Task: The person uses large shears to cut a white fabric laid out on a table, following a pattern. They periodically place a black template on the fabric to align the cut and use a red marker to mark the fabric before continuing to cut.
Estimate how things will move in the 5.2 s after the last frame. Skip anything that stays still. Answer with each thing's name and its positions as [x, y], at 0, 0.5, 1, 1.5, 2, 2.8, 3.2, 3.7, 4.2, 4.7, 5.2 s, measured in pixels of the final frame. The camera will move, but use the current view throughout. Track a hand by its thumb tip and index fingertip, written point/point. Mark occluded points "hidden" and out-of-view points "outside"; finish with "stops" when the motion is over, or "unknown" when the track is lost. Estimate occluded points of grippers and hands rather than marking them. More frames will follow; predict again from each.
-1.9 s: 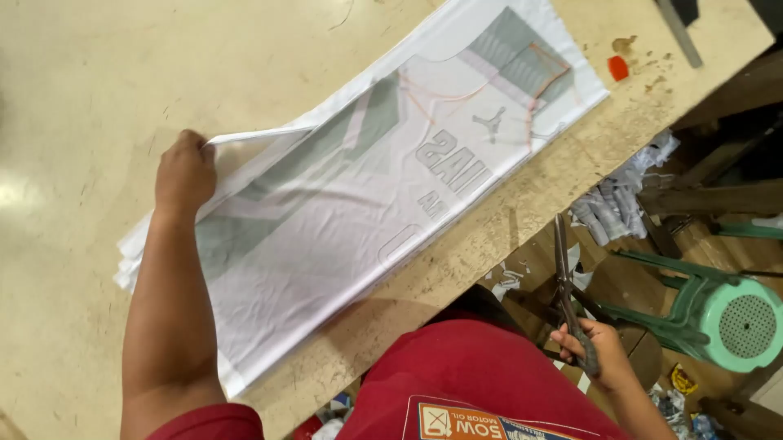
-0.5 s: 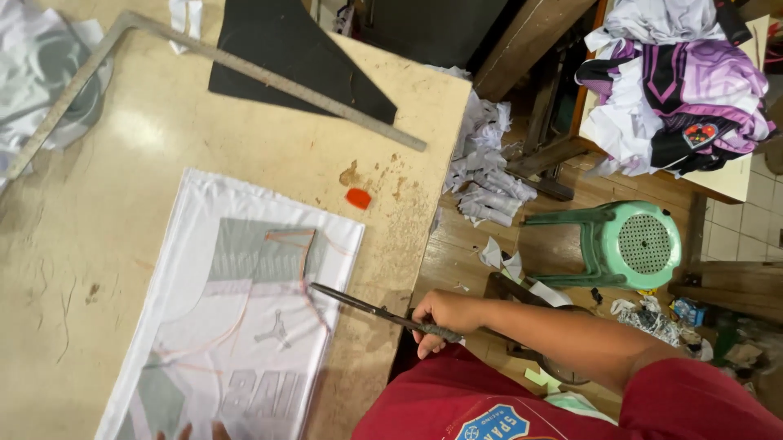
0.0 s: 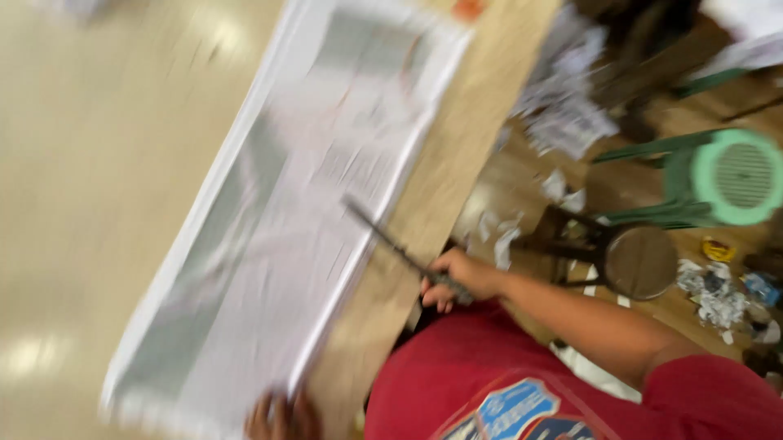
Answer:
large shears: [410, 259] [335, 383] outside outside outside outside outside outside outside outside outside
white printed jersey fabric: hidden [280, 287] [284, 321] [240, 369] [210, 388] [196, 359] [193, 358] [190, 364] [178, 383] [194, 394] [199, 389]
right hand: [423, 303]/[425, 297] [360, 421]/[367, 408] outside outside outside outside outside outside outside outside outside

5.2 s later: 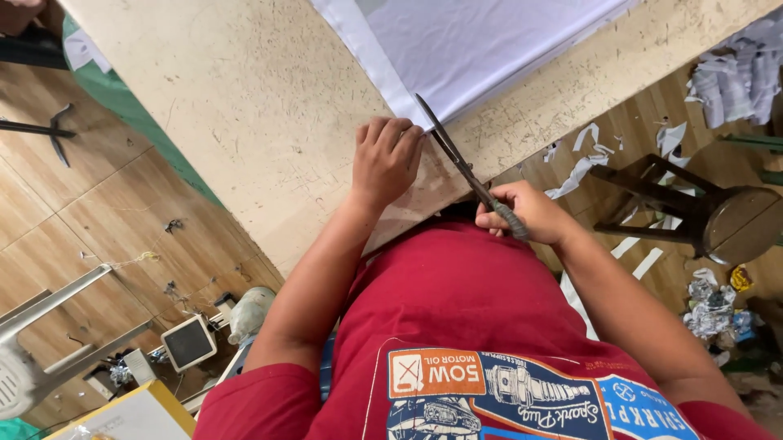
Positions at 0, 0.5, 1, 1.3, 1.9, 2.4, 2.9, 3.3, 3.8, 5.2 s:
large shears: [470, 175] [465, 172] [454, 159] [451, 161] [439, 132] [426, 114] [415, 89] [403, 66] [389, 40] [404, 73]
white printed jersey fabric: [471, 43] [485, 35] [486, 24] [496, 15] outside outside outside outside outside outside
white fabric scrap strip: hidden hidden hidden hidden hidden hidden [375, 71] [364, 55] [353, 41] [349, 72]
left hand: [422, 135]/[419, 131] [417, 134]/[419, 134] [414, 135]/[420, 135] [415, 134]/[420, 135] [419, 136]/[418, 133] [416, 136]/[417, 134] [413, 136]/[417, 134] [411, 137]/[419, 134] [410, 137]/[418, 136] [396, 141]/[398, 141]
right hand: [475, 224]/[483, 222] [466, 220]/[476, 218] [451, 208]/[463, 208] [450, 210]/[464, 208] [438, 181]/[451, 182] [428, 162]/[443, 163] [416, 134]/[435, 138] [406, 120]/[425, 120] [394, 95]/[410, 97] [399, 128]/[426, 141]

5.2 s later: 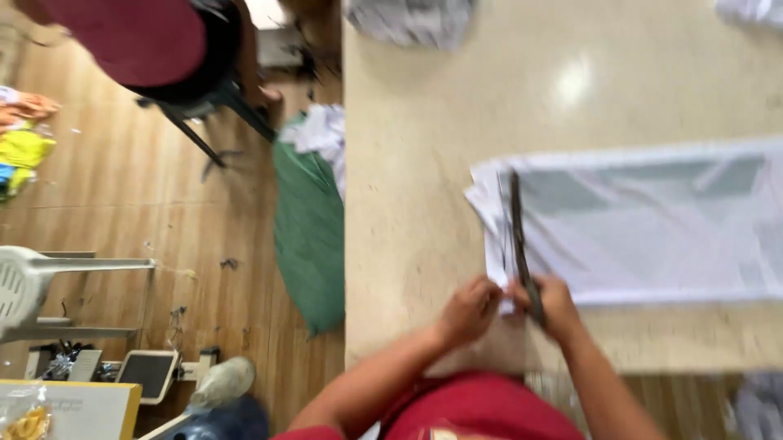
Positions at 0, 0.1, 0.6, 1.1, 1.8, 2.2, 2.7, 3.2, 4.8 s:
large shears: [522, 257] [534, 268] [717, 393] outside outside outside outside outside outside
white printed jersey fabric: [673, 226] [673, 226] [673, 226] [673, 226] [669, 221] [668, 225] [666, 229] [667, 237] [698, 225]
white fabric scrap strip: [492, 238] [488, 246] [703, 431] outside outside hidden hidden hidden hidden
left hand: [500, 294]/[501, 295] [517, 302]/[513, 302] outside/[705, 429] [749, 342]/[735, 331] outside outside outside outside [672, 235]/[664, 232]
right hand: [503, 288]/[515, 306] [520, 312]/[520, 301] [681, 426]/[687, 422] outside outside outside outside outside unknown

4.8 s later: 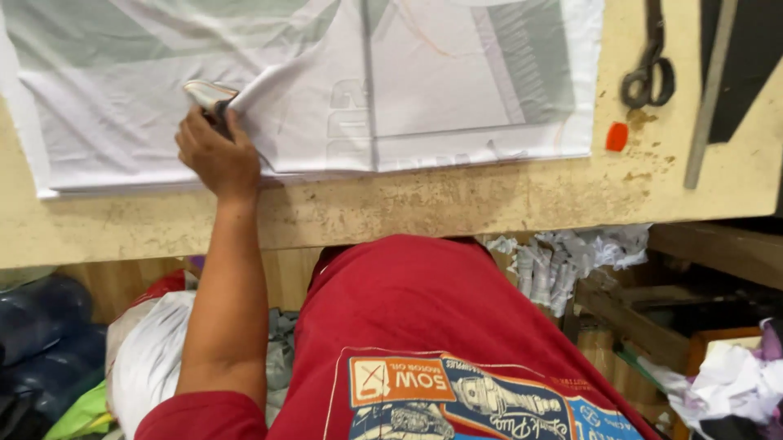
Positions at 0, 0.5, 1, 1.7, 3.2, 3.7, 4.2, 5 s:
white printed jersey fabric: [312, 98] [318, 94] [356, 83] stops
black pattern template: [740, 61] [740, 61] [740, 61] [740, 61] [740, 61] [740, 61] [748, 76] [568, 72]
metal L-square ruler: [712, 86] [712, 86] [712, 86] [712, 86] [712, 86] [712, 86] outside [686, 128]
small white pattern template: hidden hidden hidden hidden hidden hidden [702, 35] [702, 65]
left hand: [224, 113]/[199, 109] [237, 124]/[196, 106] [503, 192]/[502, 140] [511, 201]/[509, 158] [500, 194]/[501, 151] [498, 196]/[497, 153] [493, 193]/[496, 152] [466, 101]/[463, 82]

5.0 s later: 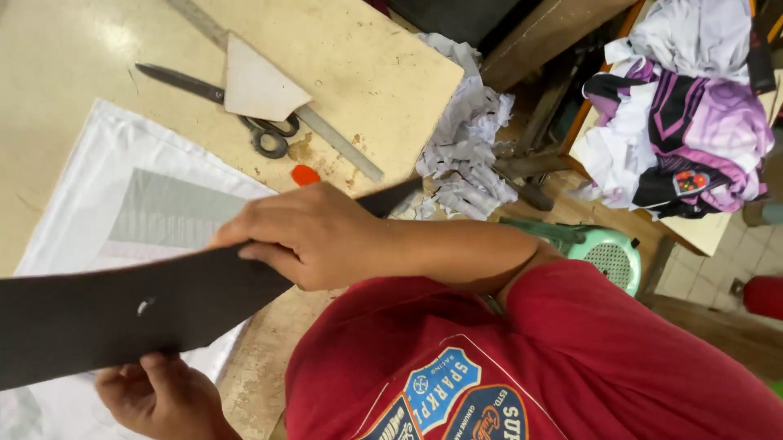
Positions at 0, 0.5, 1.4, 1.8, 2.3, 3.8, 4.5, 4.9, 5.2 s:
white printed jersey fabric: [128, 226] [128, 226] [128, 226] [128, 226] outside outside outside outside outside
black pattern template: [141, 312] [138, 349] [170, 329] [165, 331] [152, 341] [194, 327] [190, 325] [193, 330] [197, 331]
left hand: [154, 352]/[130, 354] outside [141, 408]/[106, 422] [139, 409]/[106, 422] [126, 426]/[111, 421] [170, 405]/[114, 437] [167, 403]/[113, 419] stops
right hand: [243, 243]/[218, 240] [317, 229]/[310, 226] [272, 238]/[266, 232] [268, 233]/[266, 230] [298, 232]/[297, 232] [307, 248]/[296, 241] stops

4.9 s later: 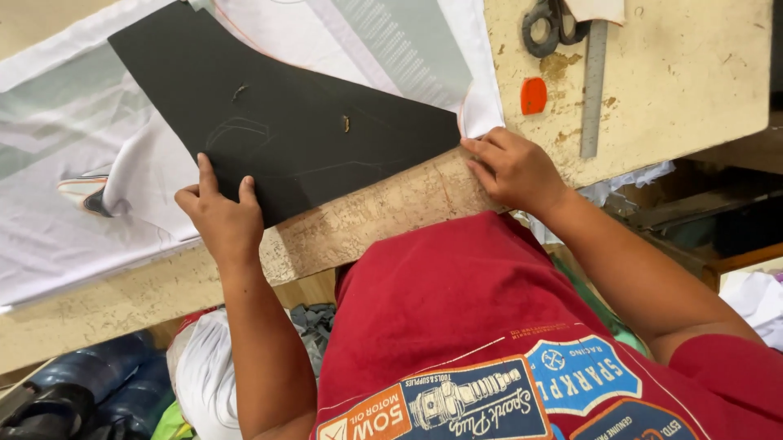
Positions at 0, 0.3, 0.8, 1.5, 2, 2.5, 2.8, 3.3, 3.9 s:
white printed jersey fabric: [165, 159] [164, 160] [162, 150] [166, 144] [178, 172] stops
black pattern template: [275, 125] [279, 128] [276, 122] [274, 131] [270, 130] [282, 147] [279, 146] [297, 154] [279, 131]
red tailor's chalk: [533, 95] [533, 95] [533, 95] [533, 95] [534, 92] [364, 45] [274, 50] [543, 129] [481, 119]
left hand: [248, 180]/[200, 157] [249, 180]/[202, 157] [250, 179]/[206, 159] [342, 102]/[265, 66] [366, 108]/[260, 65] [368, 109]/[262, 68] [369, 110]/[266, 67] [373, 108]/[283, 74] [366, 105]/[260, 61]
right hand: [469, 160]/[465, 142] [470, 159]/[467, 141] [469, 156]/[466, 143] [471, 157]/[466, 140] [537, 94]/[553, 87] [370, 52]/[376, 38] [276, 45]/[272, 36] [525, 122]/[555, 118] [487, 119]/[484, 98]

